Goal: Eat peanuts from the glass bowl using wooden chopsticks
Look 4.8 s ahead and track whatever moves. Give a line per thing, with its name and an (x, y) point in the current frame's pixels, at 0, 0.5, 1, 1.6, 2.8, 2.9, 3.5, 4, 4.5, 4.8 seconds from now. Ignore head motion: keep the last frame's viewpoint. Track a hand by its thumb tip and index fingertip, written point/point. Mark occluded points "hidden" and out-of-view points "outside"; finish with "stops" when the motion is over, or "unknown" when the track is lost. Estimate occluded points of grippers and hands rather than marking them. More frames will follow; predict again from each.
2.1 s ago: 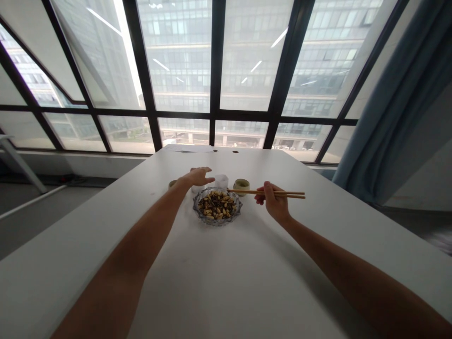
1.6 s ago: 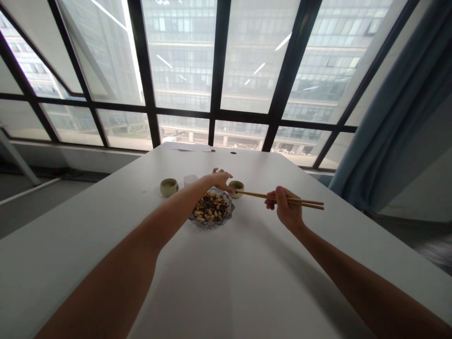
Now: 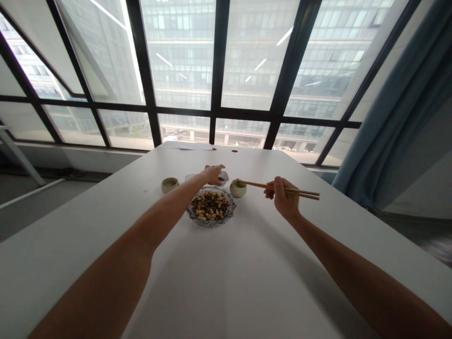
pair of wooden chopsticks: (280, 189) (253, 179) (252, 179) (245, 183) (252, 183) (253, 183) (250, 196) (251, 197) (248, 197) (248, 196)
left hand: (221, 184)/(226, 167) (222, 182)/(228, 163) (223, 186)/(223, 168) (189, 174)/(187, 169) (181, 189)/(167, 178) (181, 190)/(169, 178) (182, 192)/(176, 175) (178, 190)/(167, 176) stops
right hand: (277, 175)/(268, 185) (245, 171)/(245, 181) (241, 166)/(243, 186) (237, 173)/(235, 186) (247, 170)/(244, 183) (247, 170)/(244, 183) (250, 184)/(242, 194) (254, 185)/(246, 194) stops

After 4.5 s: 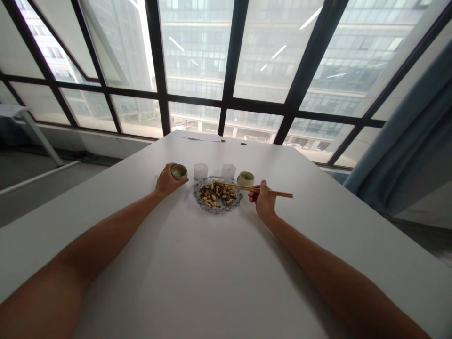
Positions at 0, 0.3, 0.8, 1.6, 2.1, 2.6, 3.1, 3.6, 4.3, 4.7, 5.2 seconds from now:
pair of wooden chopsticks: (256, 189) (255, 189) (251, 191) (255, 189) (254, 191) (253, 194) (253, 193) (269, 184) (275, 182) (264, 175) (254, 177)
left hand: (187, 179)/(176, 165) (188, 179)/(177, 165) (189, 180)/(178, 166) (190, 177)/(177, 167) (195, 174)/(189, 160) (205, 173)/(203, 159) (205, 174)/(211, 160) (221, 171)/(219, 158) (226, 173)/(235, 157) (229, 175)/(233, 160) (222, 172)/(220, 164)
right hand: (263, 178)/(255, 188) (263, 177)/(254, 188) (252, 181)/(246, 189) (262, 177)/(253, 188) (256, 180)/(248, 188) (249, 184)/(243, 192) (249, 183)/(243, 191) (273, 172)/(262, 181) (278, 169)/(266, 178) (259, 163)/(254, 174) (239, 170)/(243, 187)

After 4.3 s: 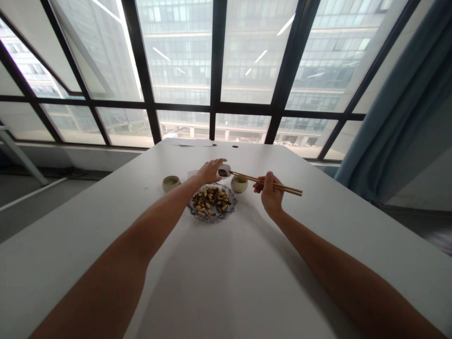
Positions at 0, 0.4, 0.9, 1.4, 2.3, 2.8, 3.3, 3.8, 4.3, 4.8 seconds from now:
pair of wooden chopsticks: (267, 184) (255, 177) (246, 181) (237, 192) (241, 185) (241, 185) (241, 188) (248, 182) (251, 176) (258, 174)
left hand: (219, 177)/(226, 161) (222, 180)/(225, 164) (214, 178)/(212, 169) (183, 182)/(180, 173) (181, 183)/(169, 174) (181, 183)/(170, 175) (181, 183)/(171, 175) (182, 184)/(172, 174) (183, 186)/(173, 175) (185, 190)/(178, 175)
right hand: (269, 170)/(259, 180) (250, 166)/(246, 177) (229, 175)/(236, 192) (223, 183)/(231, 195) (230, 175)/(234, 189) (230, 176)/(233, 187) (226, 184)/(233, 193) (235, 174)/(238, 186) (243, 164)/(244, 177) (256, 159)/(256, 171)

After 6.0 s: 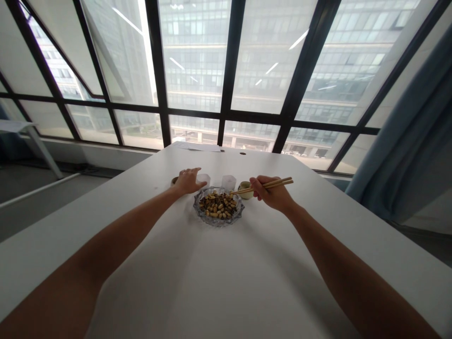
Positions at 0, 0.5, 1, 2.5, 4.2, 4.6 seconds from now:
pair of wooden chopsticks: (261, 186) (268, 179) (247, 176) (261, 202) hidden (248, 194)
green ceramic cup: (175, 182) (175, 182) (175, 182) (193, 182) stops
translucent plastic cup: (203, 180) (204, 177) (206, 177) (211, 183) stops
left hand: (205, 182)/(201, 169) (203, 182)/(209, 167) (207, 183)/(210, 168) (200, 187)/(197, 178) (199, 184)/(194, 176) (199, 184)/(194, 176)
right hand: (249, 179)/(253, 192) (265, 164)/(261, 178) (245, 165)/(239, 176) (251, 193)/(251, 204) unknown

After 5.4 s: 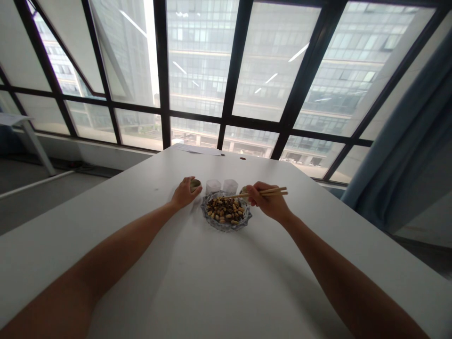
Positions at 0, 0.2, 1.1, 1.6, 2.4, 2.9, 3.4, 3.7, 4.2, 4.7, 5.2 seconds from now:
pair of wooden chopsticks: (257, 194) (262, 187) (290, 179) (289, 182) (295, 179) (265, 196) (273, 189) (267, 194) (267, 194) (266, 195) (264, 196)
left hand: (200, 187)/(195, 178) (201, 189)/(195, 175) (220, 183)/(215, 172) (250, 204)/(247, 191) (254, 202)/(251, 189) (214, 181)/(213, 176) (200, 186)/(193, 177) stops
right hand: (247, 186)/(251, 198) (260, 174)/(259, 187) (281, 166)/(282, 180) (282, 169)/(284, 183) (291, 165)/(288, 180) (252, 185)/(260, 199) (259, 179)/(261, 195) (254, 184)/(260, 200) (254, 184)/(259, 200) (251, 187)/(257, 201) (248, 188)/(256, 202)

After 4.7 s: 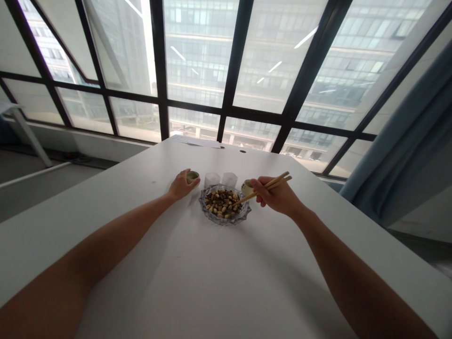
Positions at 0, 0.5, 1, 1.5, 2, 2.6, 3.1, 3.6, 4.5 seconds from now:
pair of wooden chopsticks: (265, 189) (262, 190) (261, 189) (273, 179) (278, 175) (296, 171) (295, 176) (285, 182) (266, 185)
left hand: (199, 179)/(191, 170) (198, 179)/(191, 170) (198, 179)/(191, 170) (199, 182)/(191, 169) (201, 186)/(195, 171) (208, 177)/(199, 164) (252, 196)/(248, 182) (252, 199)/(252, 183) (234, 186)/(234, 175)
right hand: (250, 180)/(256, 195) (246, 181)/(254, 196) (245, 183)/(255, 196) (265, 164)/(266, 180) (279, 159)/(273, 173) (291, 155)/(286, 171) (287, 165)/(287, 179) (273, 175)/(279, 185) (256, 178)/(259, 190)

